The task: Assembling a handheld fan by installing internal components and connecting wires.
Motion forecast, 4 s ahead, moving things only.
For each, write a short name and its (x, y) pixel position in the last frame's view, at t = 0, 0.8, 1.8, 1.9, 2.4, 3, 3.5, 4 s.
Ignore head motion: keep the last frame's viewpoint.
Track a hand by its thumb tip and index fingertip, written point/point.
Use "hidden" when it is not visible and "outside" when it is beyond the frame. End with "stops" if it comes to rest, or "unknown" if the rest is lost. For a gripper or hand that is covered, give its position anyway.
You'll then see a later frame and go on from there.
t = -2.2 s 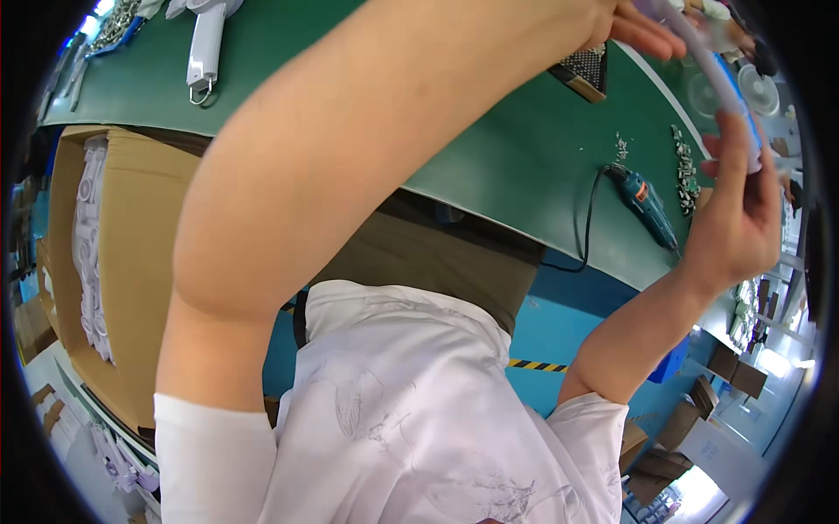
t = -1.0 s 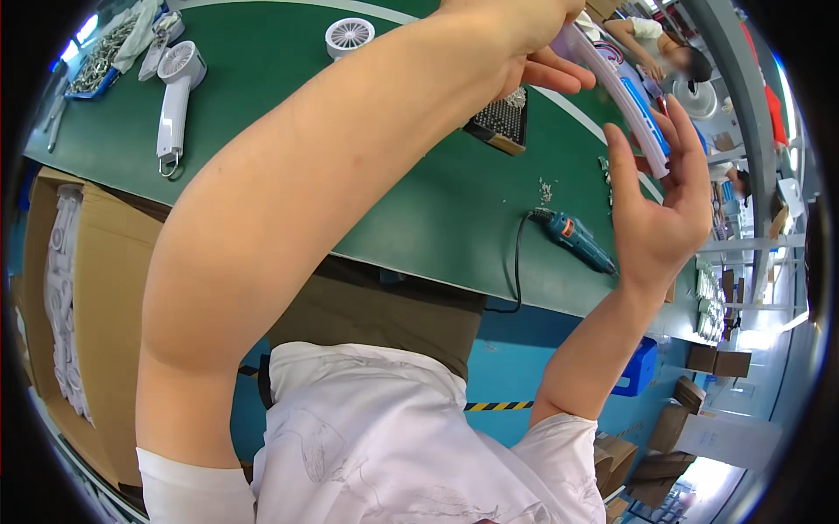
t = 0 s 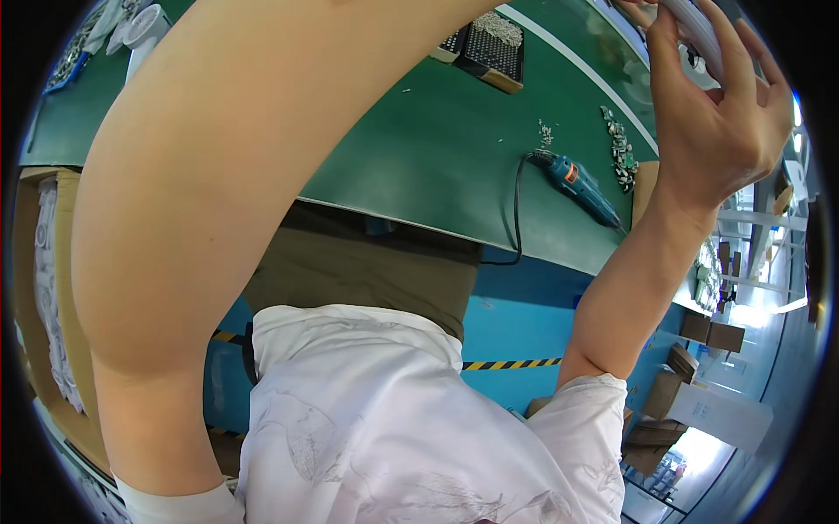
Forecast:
purple handheld fan with exposed blue battery: (687, 18) (697, 27) (697, 29) (679, 23) (455, 84) (428, 105) stops
left hand: outside outside outside outside (434, 39)/(428, 49) (407, 79)/(400, 69) (407, 82)/(399, 70) (412, 79)/(412, 74)
right hand: (678, 33)/(703, 1) (685, 38)/(699, 6) (679, 31)/outside (679, 50)/(694, 12) (522, 141)/(540, 115) (449, 133)/(457, 126) (450, 132)/(457, 127) (455, 129)/(461, 123)

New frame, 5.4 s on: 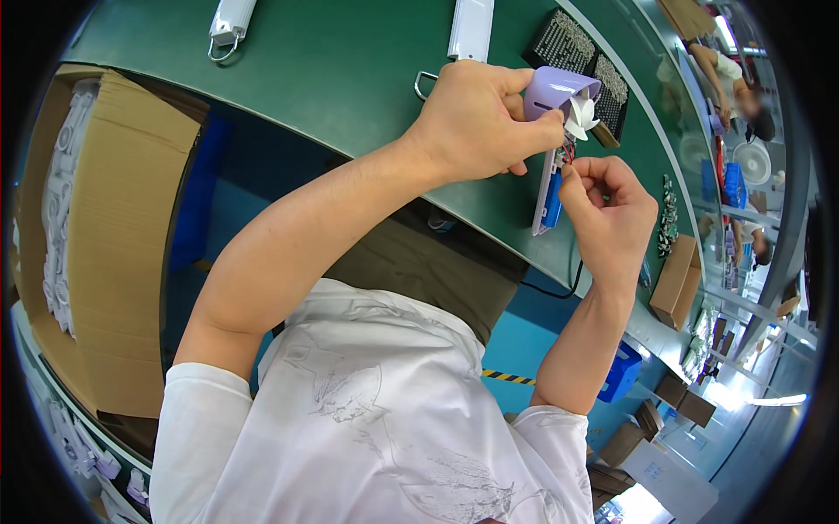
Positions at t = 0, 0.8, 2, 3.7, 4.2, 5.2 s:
left hand: (558, 123)/(554, 108) (553, 123)/(551, 111) (551, 118)/(539, 121) (555, 122)/(553, 108) (558, 120)/(546, 124) (555, 121)/(535, 127)

